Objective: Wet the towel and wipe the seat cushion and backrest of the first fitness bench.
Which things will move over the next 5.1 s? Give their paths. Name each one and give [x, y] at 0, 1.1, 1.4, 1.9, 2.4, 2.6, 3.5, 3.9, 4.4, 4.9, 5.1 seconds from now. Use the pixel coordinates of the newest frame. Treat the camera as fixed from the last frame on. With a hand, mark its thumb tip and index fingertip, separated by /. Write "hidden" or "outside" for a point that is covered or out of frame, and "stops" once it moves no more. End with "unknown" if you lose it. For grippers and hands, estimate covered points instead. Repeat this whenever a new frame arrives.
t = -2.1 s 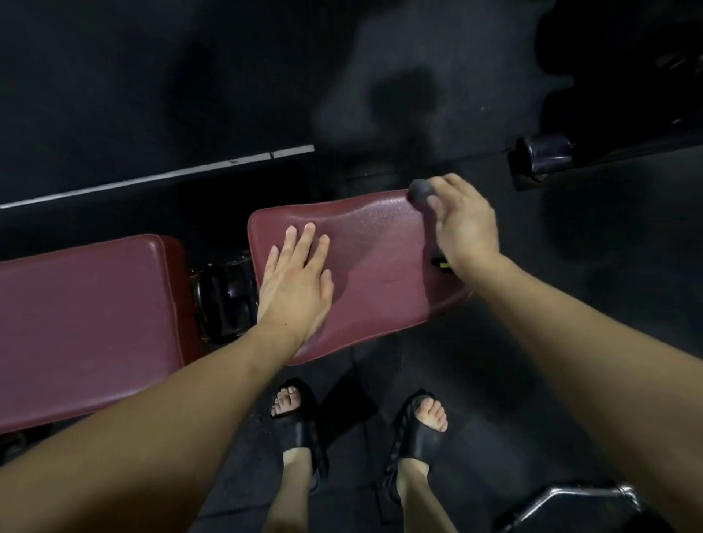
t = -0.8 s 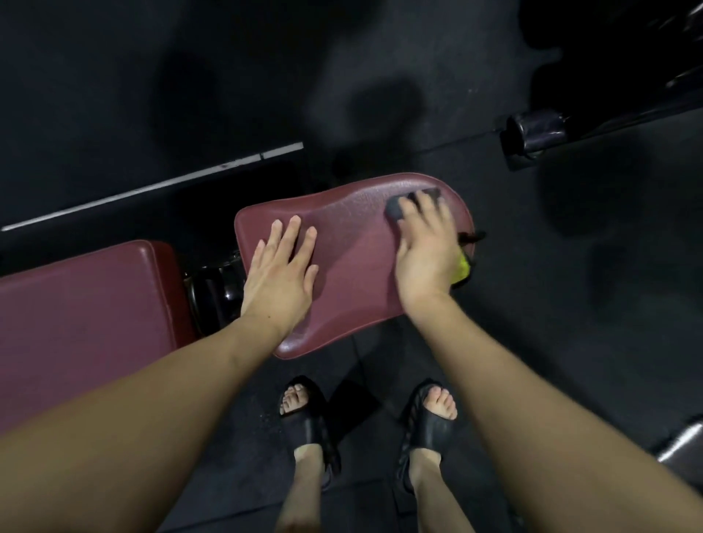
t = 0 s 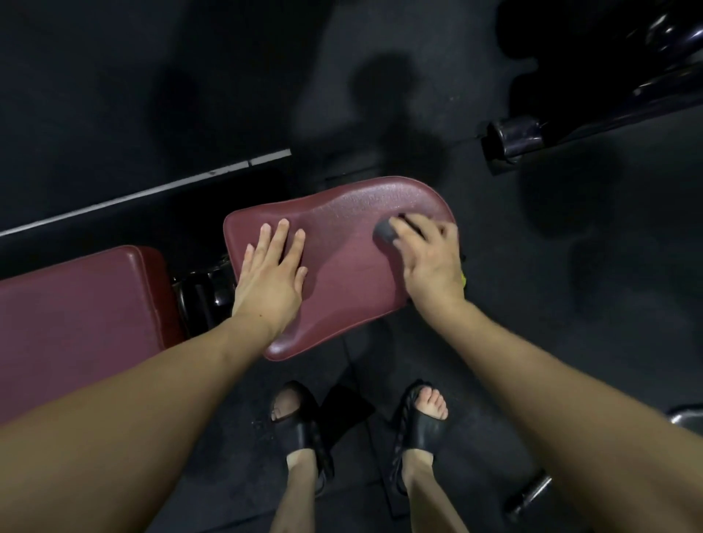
dark grey towel with yellow patch: [404, 234] [391, 256] [288, 310] [276, 327] [265, 337] [260, 316] [306, 230] [257, 221] [289, 207] [372, 198] [409, 201]
left hand: [300, 263]/[294, 227] [263, 303]/[260, 271] [233, 326]/[228, 295] [214, 344]/[208, 313] [206, 357]/[200, 326] [207, 364]/[202, 333] [243, 329]/[243, 295] [243, 328]/[245, 293] [252, 316]/[252, 280] [318, 289]/[320, 252] [347, 282]/[348, 246]
right hand: [401, 236]/[397, 219] [392, 259]/[391, 240] [289, 319]/[270, 294] [274, 340]/[258, 327] [261, 348]/[237, 343] [255, 311]/[237, 311] [303, 215]/[294, 201] [249, 215]/[248, 208] [273, 204]/[268, 203] [371, 186]/[354, 176] [406, 186]/[386, 178]

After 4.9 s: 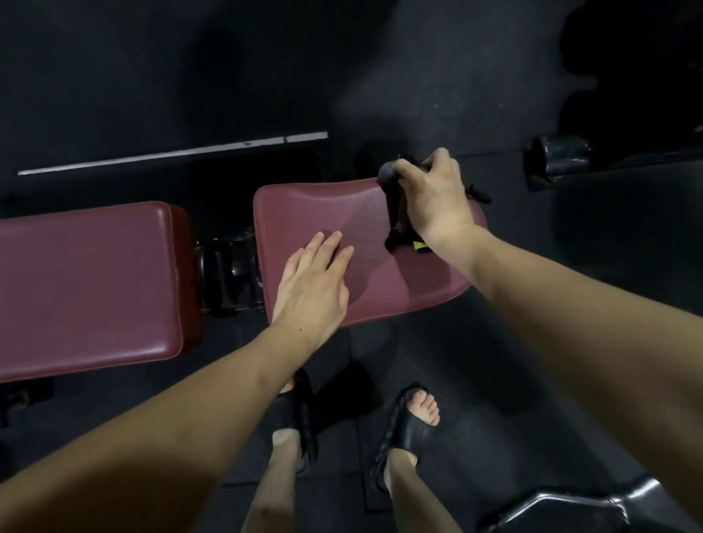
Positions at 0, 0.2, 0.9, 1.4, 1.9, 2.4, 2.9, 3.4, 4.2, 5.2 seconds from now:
dark grey towel with yellow patch: [408, 194] [445, 204] [343, 226] [290, 268] [463, 248] [451, 247] [376, 280] [363, 289] [310, 305] [431, 278]
left hand: [339, 277]/[346, 240] [368, 275]/[376, 239] [259, 298]/[266, 263] [236, 312]/[243, 277] [369, 310]/[376, 273] [366, 318]/[376, 282] [303, 325]/[309, 291] [284, 336]/[287, 299] [232, 353]/[235, 313] [315, 348]/[320, 307]
right hand: [409, 183]/[394, 169] [445, 188]/[426, 176] [337, 219]/[338, 206] [289, 281]/[273, 269] [474, 232]/[493, 239] [440, 252]/[479, 223] [372, 291]/[385, 261] [359, 308]/[375, 277] [306, 328]/[316, 293] [432, 300]/[446, 269]

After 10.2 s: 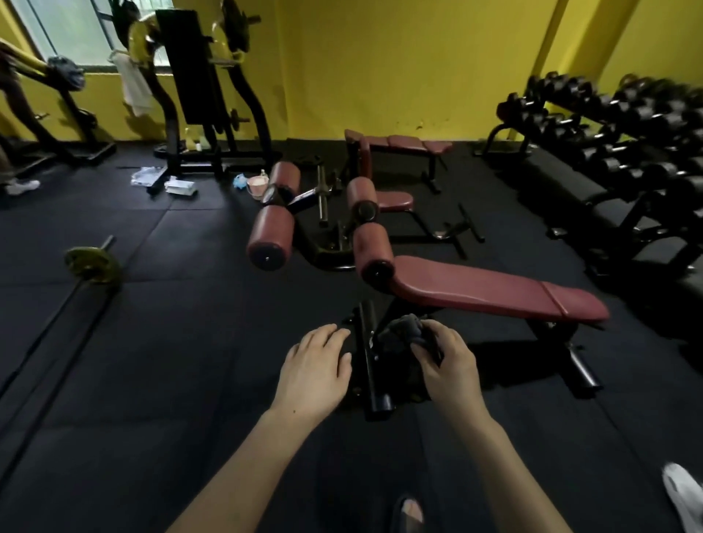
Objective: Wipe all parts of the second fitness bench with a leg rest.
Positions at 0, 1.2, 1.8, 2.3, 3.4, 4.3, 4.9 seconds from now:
dark grey towel with yellow patch: [406, 344] [370, 225] [377, 244] [374, 227] [377, 223] [382, 248] [382, 247]
left hand: [347, 351]/[346, 326] [362, 249]/[359, 241] [362, 256]/[359, 252] [366, 256]/[365, 251] [367, 254]/[362, 251] [367, 268]/[369, 249] [364, 269]/[366, 253]
right hand: [413, 347]/[420, 324] [369, 222]/[369, 219] [380, 248]/[380, 239] [378, 226]/[379, 221] [381, 220]/[384, 216] [388, 249]/[390, 243] [384, 250]/[384, 243]

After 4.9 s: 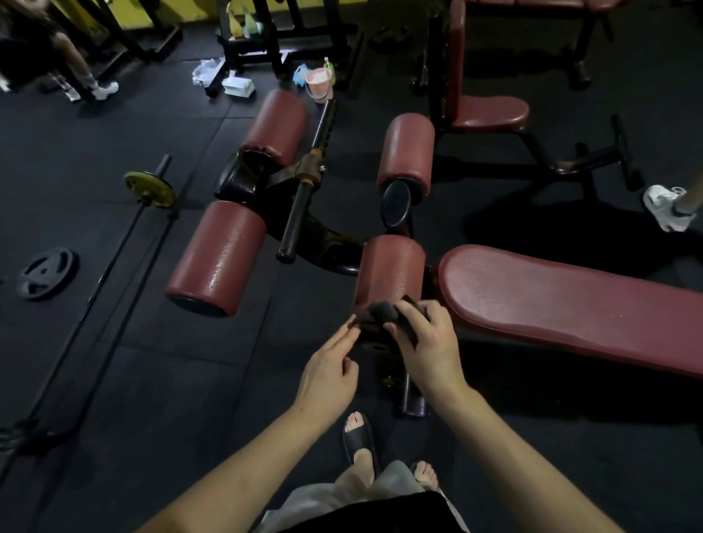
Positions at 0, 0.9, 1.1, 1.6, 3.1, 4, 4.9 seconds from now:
dark grey towel with yellow patch: [390, 315] [404, 241] [394, 320] [401, 288] [413, 238] [399, 319] [413, 242]
left hand: [346, 357]/[358, 320] [348, 353]/[360, 310] [353, 357]/[367, 317] [363, 356]/[372, 310] [351, 364]/[367, 314] [347, 363]/[360, 311] [353, 363]/[367, 313]
right hand: [391, 323]/[397, 303] [409, 242]/[420, 230] [397, 327]/[406, 307] [410, 291]/[419, 274] [423, 237]/[430, 226] [410, 323]/[409, 302] [422, 242]/[428, 230]

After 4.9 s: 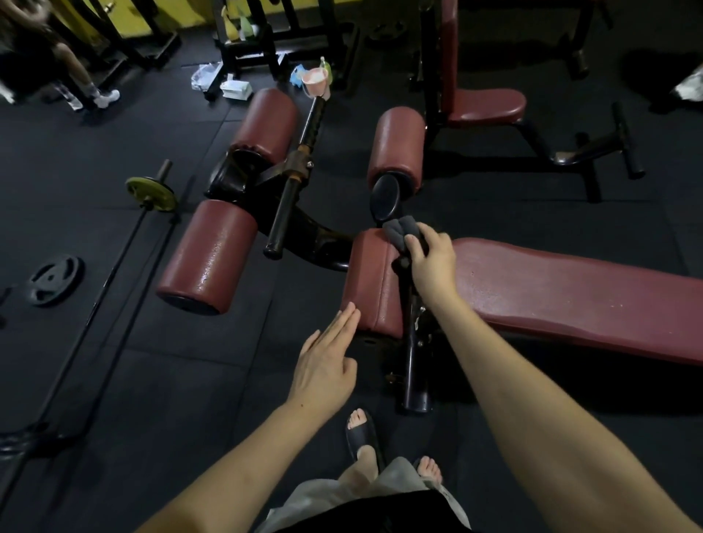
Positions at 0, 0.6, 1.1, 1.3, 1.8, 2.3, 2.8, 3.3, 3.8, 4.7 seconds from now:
dark grey towel with yellow patch: [402, 234] [394, 240] [402, 233] [394, 267] [382, 299] [229, 260] [197, 199] [203, 200] [182, 237] [179, 254]
left hand: [342, 356]/[355, 306] [342, 356]/[356, 308] [342, 356]/[354, 307] [342, 358]/[353, 308] [333, 347]/[344, 316] [174, 297]/[183, 265] [163, 276]/[168, 257] [152, 282]/[169, 261] [155, 284]/[161, 270] [153, 295]/[158, 278]
right hand: [411, 234]/[416, 222] [400, 239]/[405, 225] [411, 233]/[414, 221] [402, 270]/[404, 255] [392, 297]/[391, 283] [241, 260]/[248, 243] [197, 194]/[205, 182] [201, 195]/[209, 185] [186, 236]/[186, 223] [184, 252]/[190, 236]

